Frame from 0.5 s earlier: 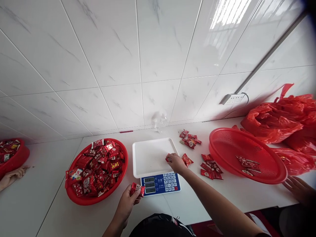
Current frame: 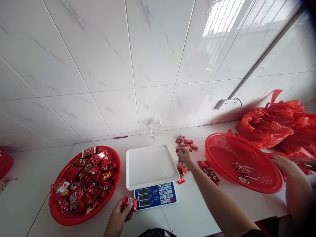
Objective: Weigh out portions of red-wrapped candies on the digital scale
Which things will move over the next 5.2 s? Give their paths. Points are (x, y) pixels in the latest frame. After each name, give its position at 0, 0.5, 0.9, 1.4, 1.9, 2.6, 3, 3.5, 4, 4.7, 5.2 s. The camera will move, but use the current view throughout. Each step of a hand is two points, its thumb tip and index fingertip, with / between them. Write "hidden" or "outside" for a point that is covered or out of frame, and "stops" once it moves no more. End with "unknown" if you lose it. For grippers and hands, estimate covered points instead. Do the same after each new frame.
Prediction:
red and white wrapped candy: (180, 151) (175, 158) (176, 161) hidden hidden hidden hidden hidden hidden hidden hidden
red candy with white lettering: (130, 203) (131, 201) (132, 200) (144, 172) stops
small red and white candy: hidden hidden hidden hidden hidden hidden hidden (129, 174) (131, 160) stops
red candy with pale label: hidden hidden hidden hidden hidden (95, 171) (140, 204) (153, 175) stops
small orange-red candy: hidden hidden hidden hidden hidden hidden hidden hidden hidden (101, 173) (132, 164)
left hand: (131, 201)/(132, 200) (135, 197)/(133, 197) (135, 198)/(135, 196) (123, 179)/(123, 169) (104, 187)/(109, 175) (92, 172)/(96, 170) (142, 212)/(144, 214) (128, 176)/(126, 167) (105, 192)/(104, 175) (102, 180)/(101, 164) (135, 166)/(131, 156)
right hand: (178, 154)/(176, 151) (175, 161)/(174, 156) (177, 159)/(175, 155) (156, 190)/(154, 187) (154, 206)/(151, 203) (149, 206)/(146, 203) (138, 204)/(138, 195) (152, 184)/(157, 172) (148, 192)/(148, 184) (152, 198)/(151, 193) (155, 195)/(153, 190)

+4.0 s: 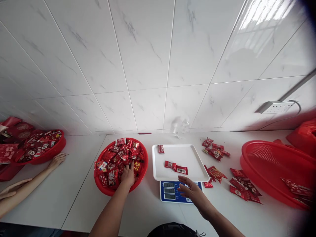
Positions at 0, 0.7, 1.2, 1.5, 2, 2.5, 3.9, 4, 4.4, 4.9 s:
small orange-red candy: hidden (132, 159) (158, 157) hidden hidden hidden (162, 156) stops
long dark red candy packet: hidden hidden (169, 160) (169, 156) (172, 169) stops
left hand: (134, 177)/(133, 162) (136, 163)/(134, 151) (163, 158)/(159, 149) (169, 157)/(164, 147) (172, 160)/(167, 150) (162, 160)/(161, 152) (143, 156)/(146, 153) (139, 160)/(143, 155) (136, 158)/(141, 158) (132, 164)/(135, 165)
right hand: (180, 182)/(177, 177) (183, 188)/(180, 184) (186, 187)/(182, 183) (188, 180)/(183, 172) (187, 168)/(181, 160) (192, 181)/(187, 174) (187, 199)/(180, 193) (189, 199)/(181, 193) (192, 200)/(185, 194) (188, 201)/(182, 195)

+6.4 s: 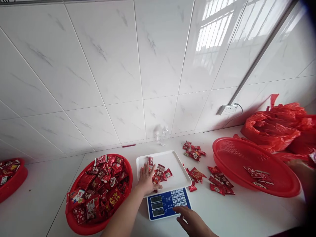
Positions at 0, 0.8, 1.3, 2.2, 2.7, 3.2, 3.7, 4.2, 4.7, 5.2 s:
dark red printed candy packet: hidden hidden hidden hidden (116, 181) (175, 217) (169, 186) (168, 179) (164, 177) (164, 177)
left hand: (162, 189)/(155, 164) (140, 182)/(136, 170) (114, 198)/(113, 186) (121, 188)/(120, 179) (115, 183)/(118, 183) (177, 213)/(169, 207) (157, 208)/(158, 201) (116, 199)/(116, 190) (99, 202)/(103, 197) (97, 187)/(100, 182)
right hand: (179, 218)/(172, 211) (171, 186)/(167, 176) (171, 201)/(166, 191) (179, 236)/(172, 222) (189, 223)/(180, 212) (172, 205)/(169, 208) (173, 180)/(169, 182) (167, 185)/(164, 177) (170, 199)/(165, 194) (166, 193)/(160, 186)

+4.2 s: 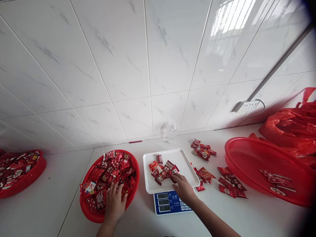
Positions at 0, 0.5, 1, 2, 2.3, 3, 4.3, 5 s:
large red packet with yellow panel: hidden hidden (107, 186) (154, 234) (154, 233) (119, 191) (120, 202) (127, 208)
dark red packet with white lettering: hidden hidden hidden (158, 202) (158, 200) (171, 174) hidden hidden
left hand: (123, 193)/(123, 185) (108, 194)/(111, 190) (106, 182)/(108, 177) (159, 209)/(162, 205) (158, 207)/(161, 202) (117, 187)/(118, 181) (117, 195)/(119, 188) (128, 197)/(128, 191)
right hand: (174, 184)/(170, 175) (176, 198)/(172, 193) (172, 192)/(167, 185) (158, 204)/(154, 204) (160, 199)/(154, 199) (156, 180)/(151, 173) (154, 177)/(153, 167) (161, 176)/(160, 164)

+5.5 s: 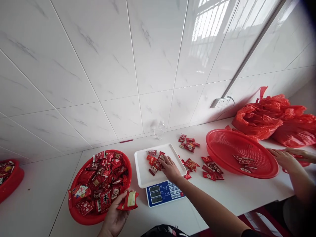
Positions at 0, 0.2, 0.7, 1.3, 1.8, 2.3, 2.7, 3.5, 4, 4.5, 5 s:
small orange-red candy: (151, 159) (151, 159) (151, 159) (151, 159) (151, 159) (151, 159) (151, 159) (169, 177) (145, 204) (142, 208) hidden
large red packet with yellow panel: (129, 200) (137, 204) (155, 205) (149, 203) (128, 185) (115, 187) (121, 190) (149, 167) stops
dark red packet with white lettering: hidden (166, 166) (166, 166) (166, 166) (166, 166) (166, 166) (166, 166) (166, 166) (167, 168) (167, 166) (153, 194)
left hand: (127, 194)/(128, 189) (134, 197)/(133, 187) (153, 197)/(155, 194) (152, 203)/(151, 194) (130, 189)/(127, 185) (114, 192)/(113, 190) (120, 194)/(117, 188) (152, 178)/(149, 171) (146, 203)/(145, 202) (142, 207)/(142, 206) (147, 196)/(151, 194)
right hand: (163, 169)/(159, 159) (155, 183)/(154, 172) (154, 205)/(153, 206) (150, 204)/(151, 209) (161, 184)/(160, 183) (162, 168)/(156, 159) (151, 164)/(149, 156) (167, 177)/(166, 177) (167, 166)/(168, 165) (168, 158)/(168, 161) (161, 177)/(163, 180)

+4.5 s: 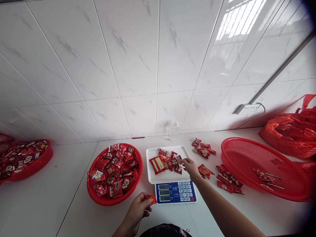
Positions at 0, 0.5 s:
dark red packet with white lettering: (178, 166) (165, 188)
left hand: (153, 199)/(152, 198) (159, 189)/(162, 189)
right hand: (181, 159)/(181, 162) (174, 174)/(175, 178)

